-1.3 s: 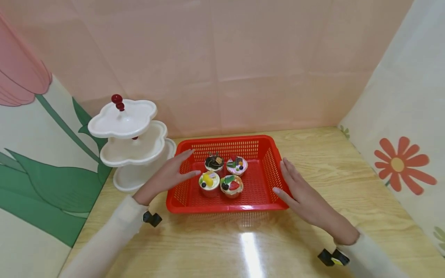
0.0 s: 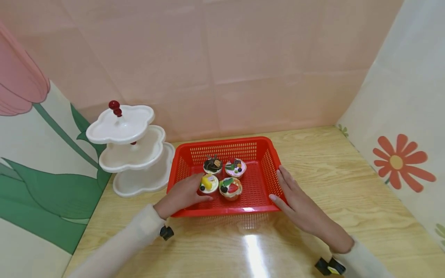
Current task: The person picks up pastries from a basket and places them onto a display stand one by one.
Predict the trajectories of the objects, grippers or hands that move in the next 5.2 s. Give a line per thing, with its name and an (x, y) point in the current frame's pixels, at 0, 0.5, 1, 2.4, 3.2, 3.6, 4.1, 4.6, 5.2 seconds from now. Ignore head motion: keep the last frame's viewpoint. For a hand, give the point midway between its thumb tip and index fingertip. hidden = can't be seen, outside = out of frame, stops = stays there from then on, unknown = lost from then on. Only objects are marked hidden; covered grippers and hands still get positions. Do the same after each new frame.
cupcake with yellow fruit topping: (209, 185) (209, 186) (209, 187) (198, 176) (178, 160) (169, 154) (147, 143) (132, 131) (123, 123)
left hand: (219, 187) (219, 187) (219, 190) (209, 177) (187, 159) (178, 151) (156, 140) (140, 127) (131, 119)

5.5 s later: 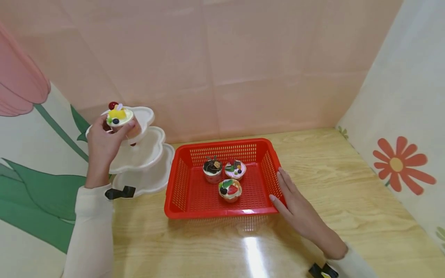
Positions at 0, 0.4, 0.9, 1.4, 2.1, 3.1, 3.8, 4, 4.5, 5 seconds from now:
left hand: (130, 117) (128, 117) (133, 119) (122, 117) (126, 132) (189, 141) (208, 153) (211, 155) (220, 160) (223, 164)

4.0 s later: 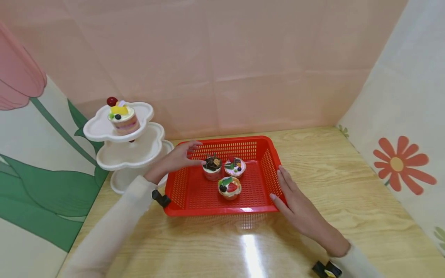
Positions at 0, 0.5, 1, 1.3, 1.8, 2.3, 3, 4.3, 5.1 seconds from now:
cupcake with chocolate topping: (212, 168) (212, 168) (212, 168) (213, 167) (212, 167) (212, 165) (213, 165) (204, 153) (187, 148)
left hand: (211, 153) (220, 157) (222, 162) (221, 165) (220, 166) (222, 166) (222, 166) (212, 151) (197, 145)

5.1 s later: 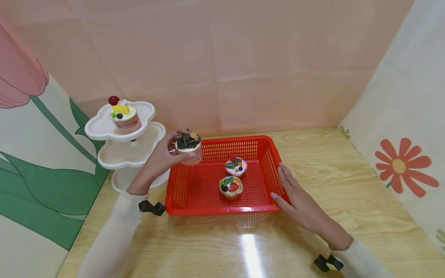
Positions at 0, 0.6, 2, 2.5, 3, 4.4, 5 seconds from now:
cupcake with chocolate topping: (188, 148) (173, 155) (126, 146) (108, 143) (94, 134) (90, 116) (96, 116)
left hand: (198, 145) (182, 153) (131, 143) (113, 138) (100, 130) (96, 112) (102, 112)

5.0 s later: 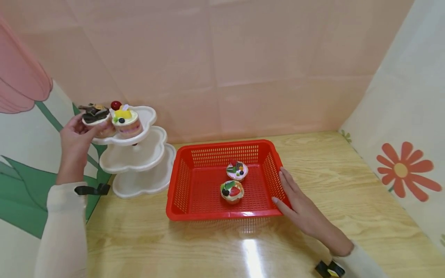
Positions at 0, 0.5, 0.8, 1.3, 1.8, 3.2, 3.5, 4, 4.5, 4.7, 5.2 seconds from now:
left hand: (104, 116) (106, 117) (105, 117) (99, 121) (93, 129) (180, 146) (196, 142) (210, 139) (225, 142) (230, 150) (235, 165)

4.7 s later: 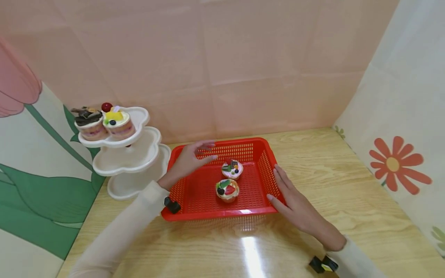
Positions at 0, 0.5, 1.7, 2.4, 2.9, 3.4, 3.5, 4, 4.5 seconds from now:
left hand: (224, 149) (230, 163) (231, 189) (236, 190) stops

